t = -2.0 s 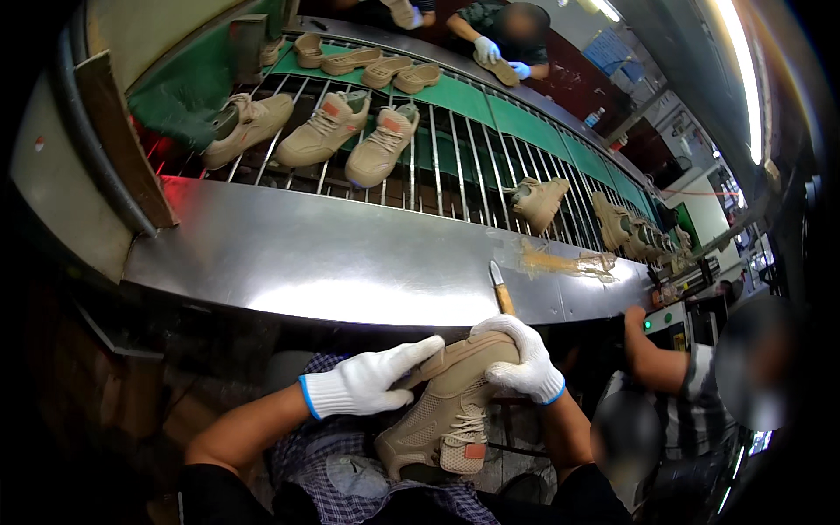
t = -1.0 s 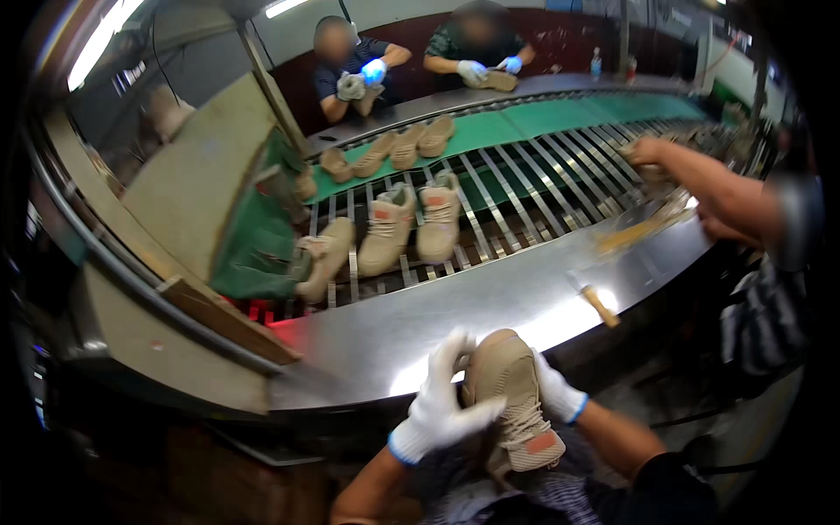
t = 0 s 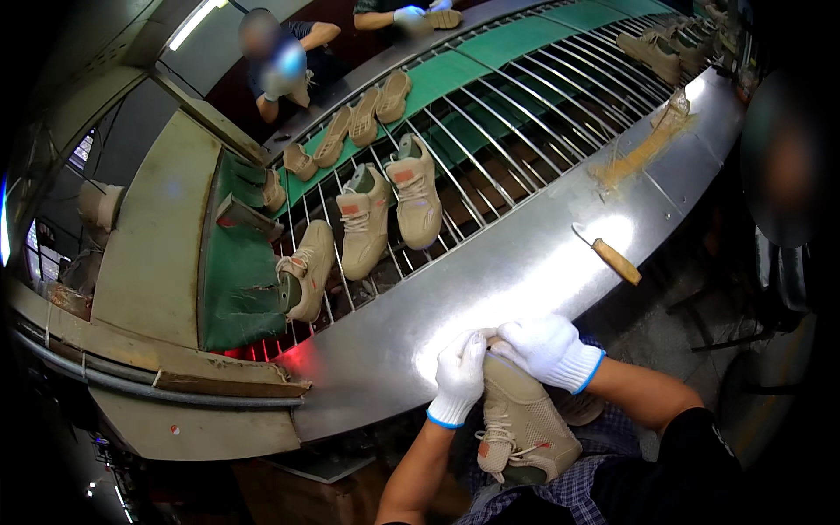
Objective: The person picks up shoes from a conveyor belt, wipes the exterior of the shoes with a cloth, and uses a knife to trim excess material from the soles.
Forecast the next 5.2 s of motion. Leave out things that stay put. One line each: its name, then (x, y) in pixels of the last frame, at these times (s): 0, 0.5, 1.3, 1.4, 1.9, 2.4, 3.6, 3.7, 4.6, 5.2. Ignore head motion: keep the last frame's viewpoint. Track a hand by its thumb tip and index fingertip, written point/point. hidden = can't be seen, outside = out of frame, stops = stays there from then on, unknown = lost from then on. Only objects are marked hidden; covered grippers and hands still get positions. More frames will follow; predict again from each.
beige sneaker with sole: (522, 417) (523, 419) (522, 430) (520, 422) (519, 419) (502, 386) (527, 418) (529, 414) (524, 402) (521, 400)
left hand: (478, 334)/(494, 329) (491, 334)/(494, 333) (515, 335)/(502, 349) (496, 331)/(495, 333) (457, 343)/(455, 319) (389, 368)/(446, 341) (534, 430)/(513, 402) (543, 451)/(521, 417) (546, 445)/(515, 418) (540, 440)/(505, 412)
right hand: (497, 345)/(503, 333) (532, 404)/(544, 348) (532, 406)/(521, 356) (537, 428)/(527, 374) (485, 402)/(476, 323) (569, 410)/(550, 305) (575, 470)/(552, 423) (574, 465)/(553, 419) (549, 456)/(544, 402) (547, 442)/(527, 387)

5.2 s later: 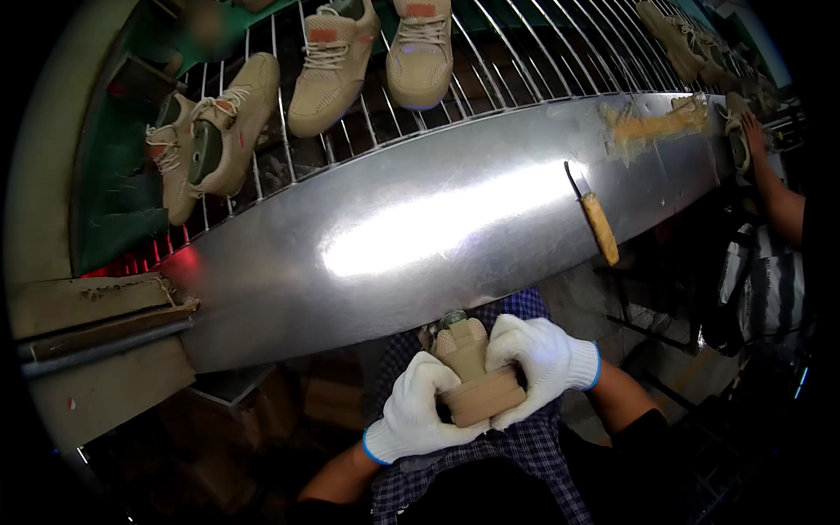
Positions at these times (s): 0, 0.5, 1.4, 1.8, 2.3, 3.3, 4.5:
beige sneaker with sole: (472, 370) (463, 338) (440, 251) (447, 215) (442, 211) (430, 205) (417, 193)
wooden-handled knife: (595, 217) (595, 217) (647, 177) (496, 178) (444, 315) (469, 216) (576, 168)
left hand: (487, 418)/(453, 383) (430, 358)/(420, 304) (453, 313)/(368, 293) (452, 284)/(375, 208) (434, 272)/(375, 209) (419, 267)/(323, 205) (395, 260)/(326, 188)
right hand: (498, 426)/(483, 356) (469, 392)/(467, 335) (643, 175)/(633, 157) (502, 189)/(519, 167) (466, 322)/(495, 293) (466, 244)/(500, 215) (553, 176)/(567, 170)

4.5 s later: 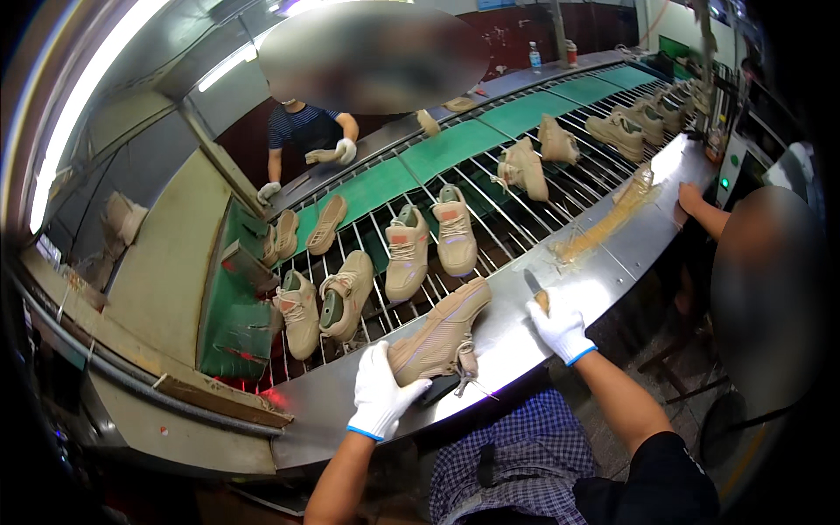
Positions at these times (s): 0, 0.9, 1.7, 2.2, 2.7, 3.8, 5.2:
beige sneaker with sole: (437, 339) (430, 368) (461, 358) (458, 374) (460, 384) (433, 371) (520, 221)
wooden-handled knife: (539, 295) (488, 328) (510, 329) (507, 302) (489, 329) (552, 274) (552, 274)
left hand: (430, 380)/(384, 341) (408, 412)/(363, 380) (444, 367)/(427, 336) (471, 373)/(454, 330) (473, 385)/(459, 345) (438, 400)/(410, 376) (404, 408)/(377, 395)
right hand: (525, 307)/(539, 299) (485, 347)/(492, 330) (507, 344)/(525, 325) (502, 324)/(499, 324) (480, 361)/(483, 329) (475, 353)/(466, 328) (557, 217)/(530, 229)

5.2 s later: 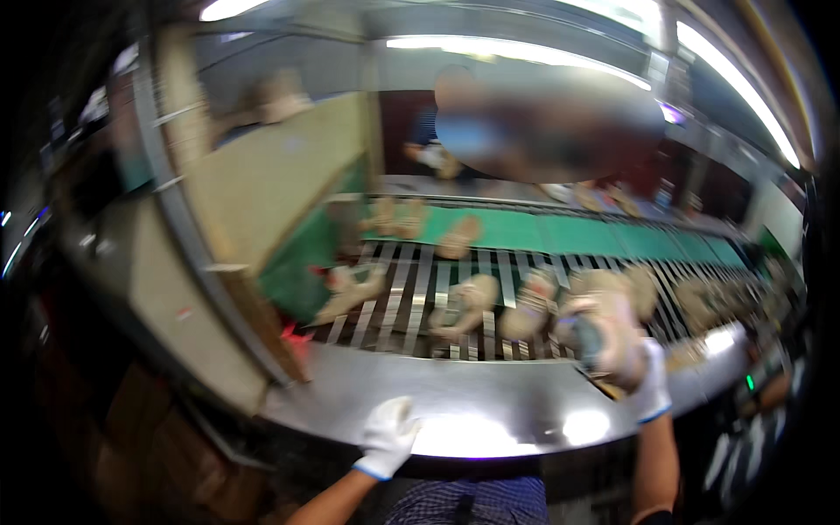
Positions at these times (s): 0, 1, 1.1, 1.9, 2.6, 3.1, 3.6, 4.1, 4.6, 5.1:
beige sneaker with sole: (604, 328) (640, 311) stops
tan rubber sole: (458, 238) (458, 238) (458, 238) (458, 238) (458, 238) (458, 238) (458, 238) (499, 228) (478, 218) (491, 243)
tan rubber sole: (412, 218) (412, 218) (412, 218) (412, 218) (412, 218) (412, 218) (412, 218) (412, 218) (412, 218) (456, 252)
left hand: (426, 426)/(412, 402) (441, 413)/(433, 400) (440, 413)/(431, 401) (440, 415)/(433, 403) (432, 418)/(428, 409) (432, 418)/(427, 410) (424, 331)/(420, 316) (462, 262)/(462, 238) (444, 247)/(436, 233) (435, 281)/(421, 262)
right hand: (641, 340)/(615, 339) (477, 386)/(477, 382) (480, 388)/(479, 385) (499, 402)/(498, 398) (484, 385)/(485, 381) (483, 367)/(482, 365) (453, 360)/(450, 359) (449, 364)/(448, 363) (442, 370)/(437, 372) (441, 360)/(440, 359)

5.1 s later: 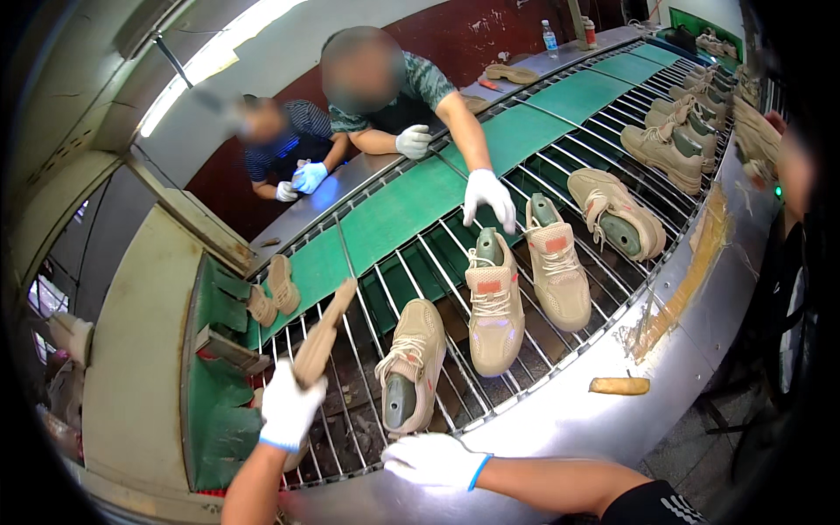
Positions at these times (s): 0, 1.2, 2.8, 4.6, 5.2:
beige sneaker upper on last: (412, 366) (412, 366) (547, 519) (592, 523) outside
tan rubber sole: (325, 331) (438, 501) (427, 503) outside outside
tan rubber sole: (310, 352) outside stops
left hand: (325, 382)/(297, 371) (436, 521)/(419, 516) (434, 522)/(415, 519) outside/(519, 496) outside/(534, 522)
right hand: (392, 465)/(393, 457) (481, 474)/(476, 452) (592, 424)/(607, 466) (620, 492)/(579, 502) (593, 515)/outside

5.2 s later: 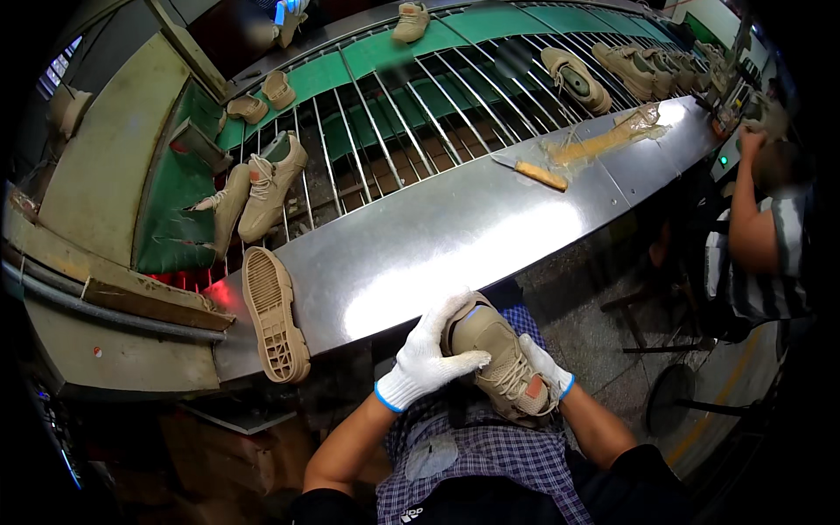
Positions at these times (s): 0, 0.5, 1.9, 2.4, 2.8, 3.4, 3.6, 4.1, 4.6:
beige sneaker upper on last: (505, 361) (492, 362) (467, 394) (502, 381) (488, 394) (494, 391) (437, 354) (461, 374) (453, 366)
tan rubber sole: (459, 328) (453, 335) (462, 312) (486, 327) (472, 321) (471, 343) (394, 298) (456, 313) (479, 327)
left hand: (486, 363)/(463, 291) (477, 363)/(456, 299) (460, 332)/(449, 300) (466, 382)/(464, 321) (452, 355)/(472, 298) (476, 414)/(435, 337) (429, 374)/(368, 290) (436, 343)/(430, 289) (434, 333)/(426, 284)
right hand: (519, 332)/(483, 348) (508, 340)/(481, 353) (482, 361)/(459, 293) (517, 327)/(503, 282) (515, 338)/(492, 293) (525, 309)/(481, 263) (451, 300)/(433, 295) (494, 345)/(482, 310) (438, 294)/(436, 278)

